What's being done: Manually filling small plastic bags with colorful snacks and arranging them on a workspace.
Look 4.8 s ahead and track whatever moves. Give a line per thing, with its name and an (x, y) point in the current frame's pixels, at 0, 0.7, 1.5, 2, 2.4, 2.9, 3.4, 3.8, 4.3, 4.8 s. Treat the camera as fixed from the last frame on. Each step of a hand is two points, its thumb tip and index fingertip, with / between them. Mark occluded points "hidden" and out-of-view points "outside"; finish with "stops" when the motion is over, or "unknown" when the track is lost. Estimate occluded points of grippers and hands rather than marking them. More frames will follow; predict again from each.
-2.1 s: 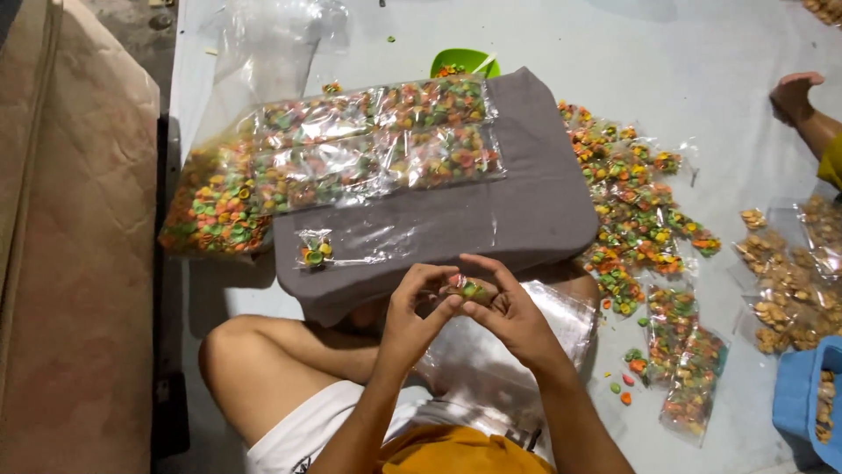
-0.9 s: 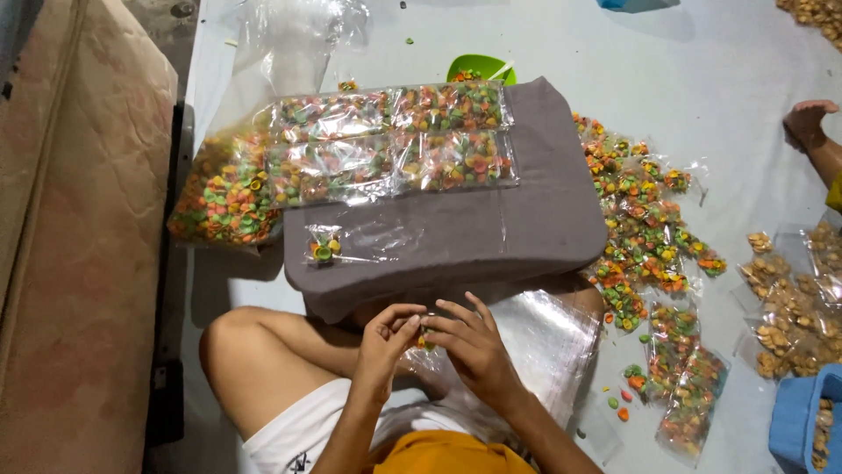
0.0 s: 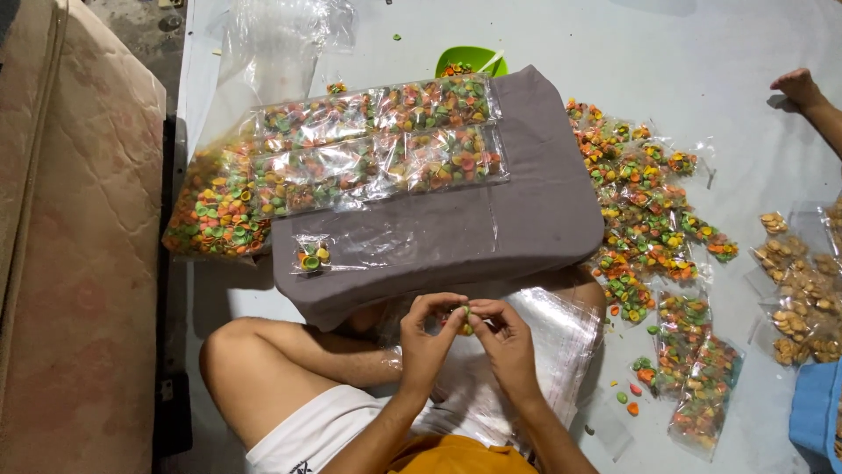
long clear plastic bag: (395, 237) (394, 240) (405, 242) (398, 253) (401, 256) (418, 257) (421, 270) (431, 275) (430, 272) (422, 274)
small colorful snack packet: (464, 320) (533, 308) (494, 237) (460, 253) (434, 266) (416, 262) (359, 249) (361, 250) (360, 246) (340, 248)
small colorful snack packet: (312, 257) (312, 257) (312, 257) (312, 257) (312, 257) (342, 293) (332, 282) (352, 271) (348, 267) hidden
left hand: (463, 315)/(461, 301) (482, 223)/(467, 224) (495, 248)/(482, 252) (503, 255)/(494, 263) (507, 267)/(502, 274) (527, 282)/(519, 284) (514, 330)/(505, 315) (355, 279)/(349, 266) (353, 277)/(348, 267) (360, 273)/(358, 261)
right hand: (470, 321)/(470, 315) (544, 314)/(547, 308) (501, 230)/(503, 223) (477, 262)/(469, 236) (473, 264)/(464, 232) (442, 267)/(427, 233) (405, 268)/(384, 234) (380, 247)/(387, 235) (391, 250)/(381, 232) (385, 254)/(366, 237)

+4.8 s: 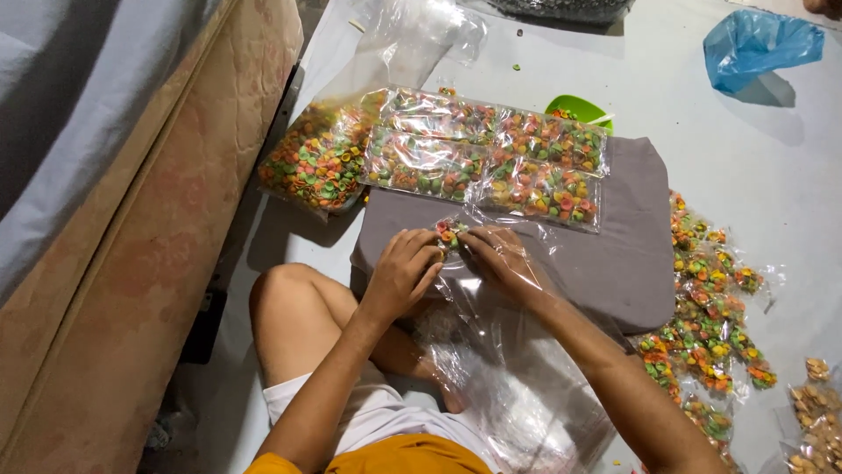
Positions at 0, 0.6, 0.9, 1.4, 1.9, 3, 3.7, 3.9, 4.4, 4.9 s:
long clear plastic bag: (500, 287) (517, 292) (509, 293) (489, 264) (494, 265) (481, 258) (497, 265) stops
small colorful snack packet: (449, 234) hidden hidden hidden hidden hidden hidden (422, 228) stops
small colorful snack packet: hidden hidden hidden hidden hidden (688, 291) (682, 325) (624, 336) (536, 354) (510, 342)
left hand: (441, 265)/(442, 253) (469, 266)/(479, 236) (462, 266)/(464, 235) (454, 262)/(441, 221) (451, 270)/(442, 228) (441, 260)/(435, 223) (457, 255)/(454, 222) (503, 304)/(511, 272) (536, 374)/(546, 330) (508, 357)/(508, 336)
right hand: (469, 256)/(458, 234) (472, 272)/(460, 253) (505, 297)/(486, 272) (608, 285)/(597, 269) (597, 260)/(587, 268) (689, 295)/(691, 284) (701, 334)/(692, 309) (631, 349)/(633, 321) (540, 368)/(544, 330) (507, 362)/(510, 338)

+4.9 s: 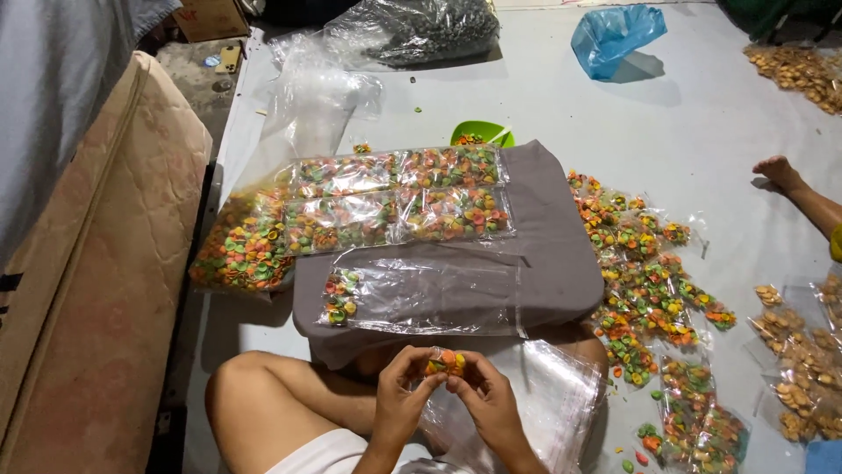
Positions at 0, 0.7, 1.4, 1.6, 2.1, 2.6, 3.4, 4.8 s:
small colorful snack packet: (445, 363) (435, 380) (426, 380) (429, 375) (452, 385) (502, 369) (542, 313) (425, 287)
left hand: (446, 378)/(440, 358) (446, 397)/(439, 365) (440, 391)/(436, 376) (445, 383)/(437, 372) (448, 380)/(448, 374) (502, 365)/(496, 359) (497, 292)/(499, 275) (504, 307)/(500, 296)
right hand: (447, 383)/(445, 360) (448, 395)/(438, 360) (451, 388)/(449, 356) (442, 395)/(443, 367) (455, 383)/(450, 375) (510, 372)/(509, 360) (553, 313)/(551, 304) (462, 289)/(463, 273)

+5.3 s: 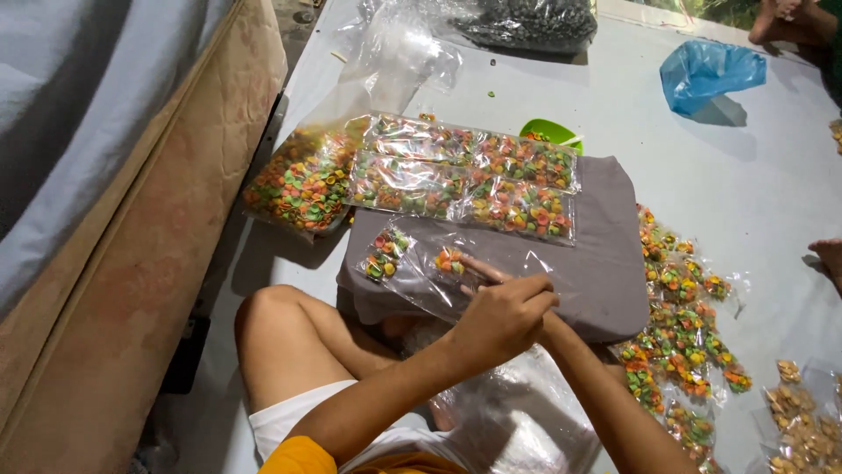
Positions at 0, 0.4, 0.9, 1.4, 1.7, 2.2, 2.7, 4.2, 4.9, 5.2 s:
long clear plastic bag: (460, 274) (461, 284) (468, 299) (475, 306) (479, 303) (472, 293) (460, 294) (470, 302) stops
small colorful snack packet: (391, 242) (386, 245) (393, 247) hidden hidden hidden hidden (401, 277) stops
small colorful snack packet: (450, 261) (422, 235) (407, 230) hidden hidden hidden hidden (414, 253) stops
small colorful snack packet: hidden hidden hidden hidden hidden hidden hidden (624, 330) (494, 324) (491, 318)
small colorful snack packet: (379, 266) (375, 266) (377, 265) hidden hidden hidden hidden (389, 301) stops
left hand: (547, 307)/(550, 302) (546, 346)/(556, 335) (519, 347)/(540, 334) (417, 252)/(421, 227) (433, 271)/(432, 229) (422, 254)/(417, 226) (425, 262)/(430, 232) (513, 327)/(522, 293) (506, 315)/(503, 315) (501, 313)/(498, 307)
right hand: (477, 275)/(477, 241) (438, 270)/(435, 226) (422, 266)/(418, 219) (427, 271)/(422, 239) (418, 244)/(428, 235) (581, 346)/(566, 318) (666, 361)/(655, 343) (689, 351)/(671, 319) (526, 321)/(508, 307) (483, 342)/(492, 311)

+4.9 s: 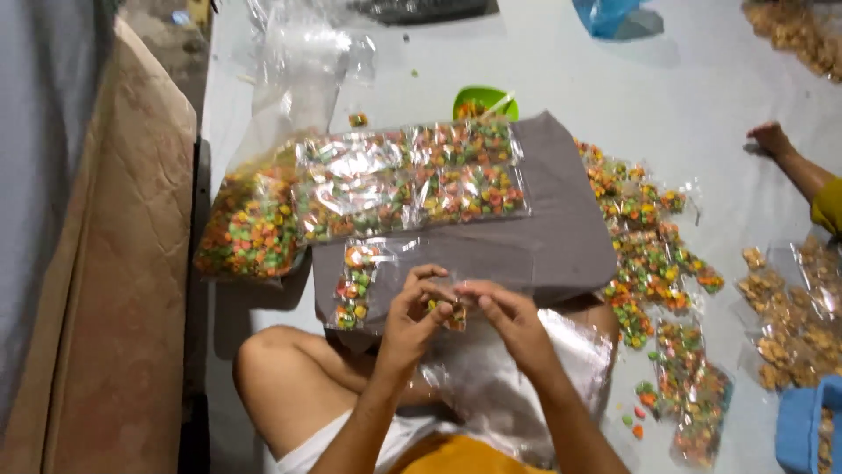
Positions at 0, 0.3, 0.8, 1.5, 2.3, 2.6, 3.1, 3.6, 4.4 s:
long clear plastic bag: (432, 279) (432, 279) (432, 279) (432, 279) (432, 279) (432, 279) (422, 284) (414, 282) (417, 288)
small colorful snack packet: (449, 311) (445, 305) (450, 296) (441, 282) (442, 291) (468, 288) (556, 278) (505, 271) (418, 270)
small colorful snack packet: (349, 315) (349, 315) (349, 315) (349, 315) (349, 315) (349, 315) (349, 315) (349, 315) (332, 308)
left hand: (456, 302)/(454, 301) (451, 299)/(449, 292) (447, 314)/(431, 271) (444, 300)/(426, 273) (451, 291)/(443, 282) (477, 286)/(462, 289) (515, 272)/(507, 265) (498, 266)/(502, 258) (494, 298)/(500, 285)
right hand: (479, 298)/(460, 286) (444, 329)/(447, 294) (456, 318)/(455, 295) (452, 302)/(455, 288) (460, 304)/(462, 276) (477, 298)/(475, 290) (570, 282)/(576, 279) (507, 284)/(506, 276) (452, 296)/(444, 271)

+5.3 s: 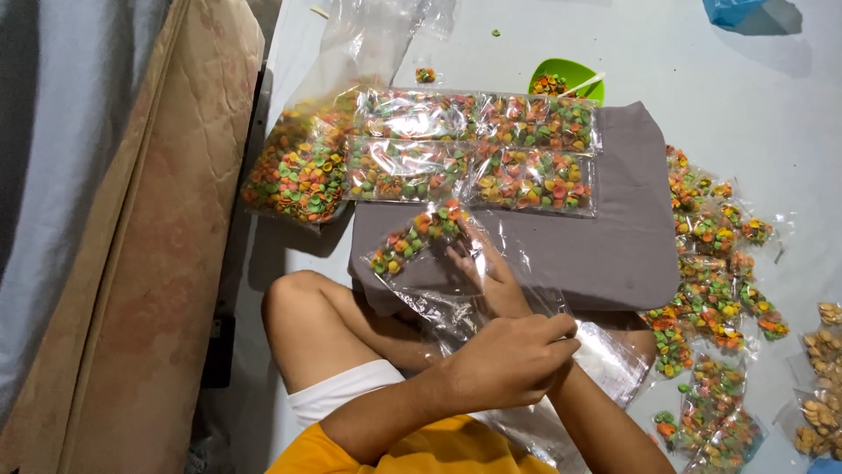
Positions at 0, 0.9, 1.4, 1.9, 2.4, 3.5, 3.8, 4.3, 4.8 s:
long clear plastic bag: (476, 287) (485, 307) (483, 313) (489, 312) (492, 311) (482, 279) (476, 262) stops
small colorful snack packet: (450, 217) (466, 220) (467, 221) hidden hidden hidden hidden hidden hidden
small colorful snack packet: (385, 262) hidden hidden hidden hidden hidden hidden (383, 289) (388, 300)
left hand: (554, 365)/(561, 352) (455, 263)/(458, 229) (455, 256)/(456, 227) (479, 282)/(486, 234) (477, 286)/(487, 233) (466, 269)/(462, 224) (441, 239)/(425, 199) (421, 236)/(423, 197) (432, 246)/(431, 211)
right hand: (461, 262)/(460, 221) (477, 265)/(466, 219) (468, 272)/(463, 245) (454, 292)/(461, 259) (456, 284)/(471, 254) (568, 310)/(575, 277) (558, 247)/(561, 207) (564, 226)/(570, 197) (561, 223)/(568, 189)

